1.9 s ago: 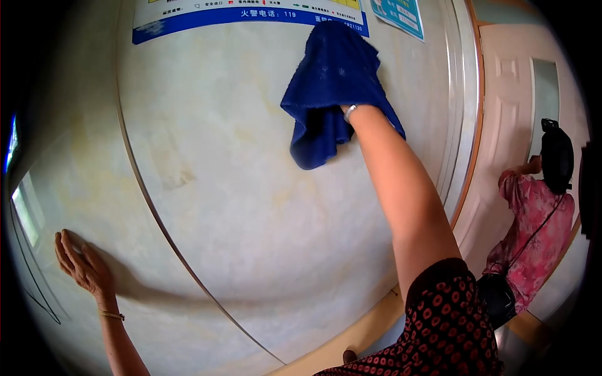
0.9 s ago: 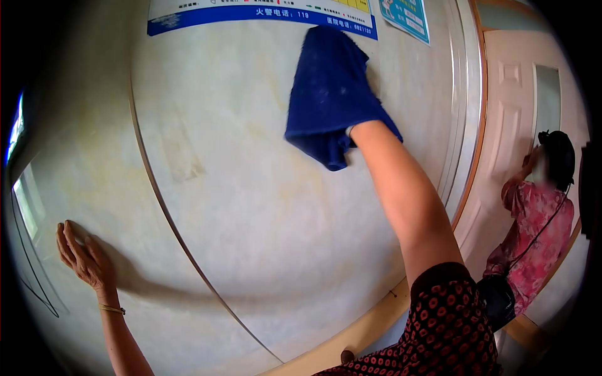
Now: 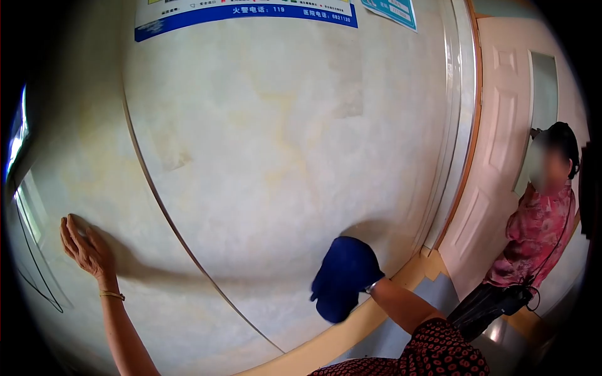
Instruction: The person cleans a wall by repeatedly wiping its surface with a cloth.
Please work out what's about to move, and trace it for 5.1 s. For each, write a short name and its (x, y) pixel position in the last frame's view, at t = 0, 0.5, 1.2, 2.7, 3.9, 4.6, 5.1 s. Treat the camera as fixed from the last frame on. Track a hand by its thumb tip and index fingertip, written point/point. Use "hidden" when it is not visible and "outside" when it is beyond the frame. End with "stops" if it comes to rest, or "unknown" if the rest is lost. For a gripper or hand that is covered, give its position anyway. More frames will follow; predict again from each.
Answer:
dark blue cloth: (343, 275) (357, 225) (289, 152) (329, 120) (334, 127) hidden hidden
right hand: (341, 264)/(343, 255) (345, 235)/(345, 214) (279, 135)/(265, 121) (322, 105)/(331, 85) (324, 110)/(340, 86) unknown

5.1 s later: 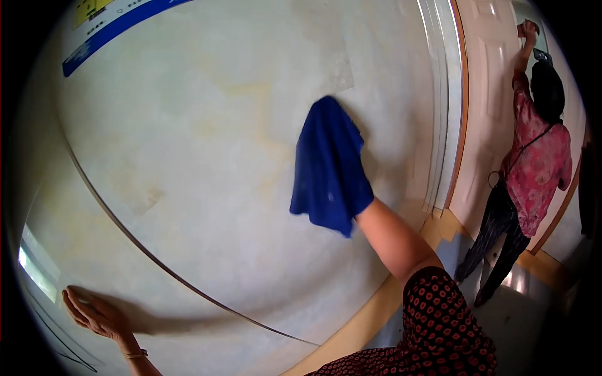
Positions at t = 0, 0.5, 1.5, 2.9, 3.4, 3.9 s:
dark blue cloth: hidden (325, 165) (331, 128) hidden (310, 51) (290, 49)

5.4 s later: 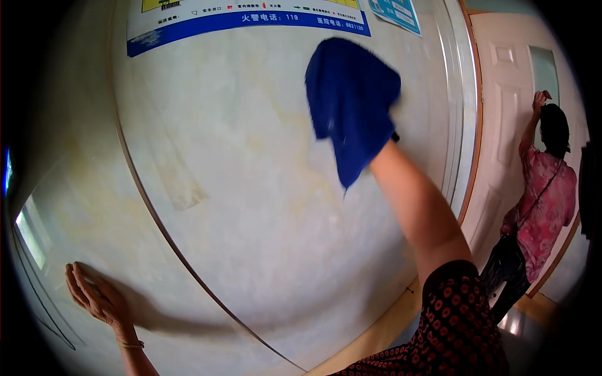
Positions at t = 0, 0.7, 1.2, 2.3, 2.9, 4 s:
dark blue cloth: (353, 102) (357, 83) (324, 103) (201, 264) (214, 254) (220, 274)
right hand: (350, 72)/(336, 56) (337, 70)/(335, 58) (304, 92)/(303, 80) (213, 259)/(194, 263) (205, 243)/(201, 212) (205, 250)/(198, 218)

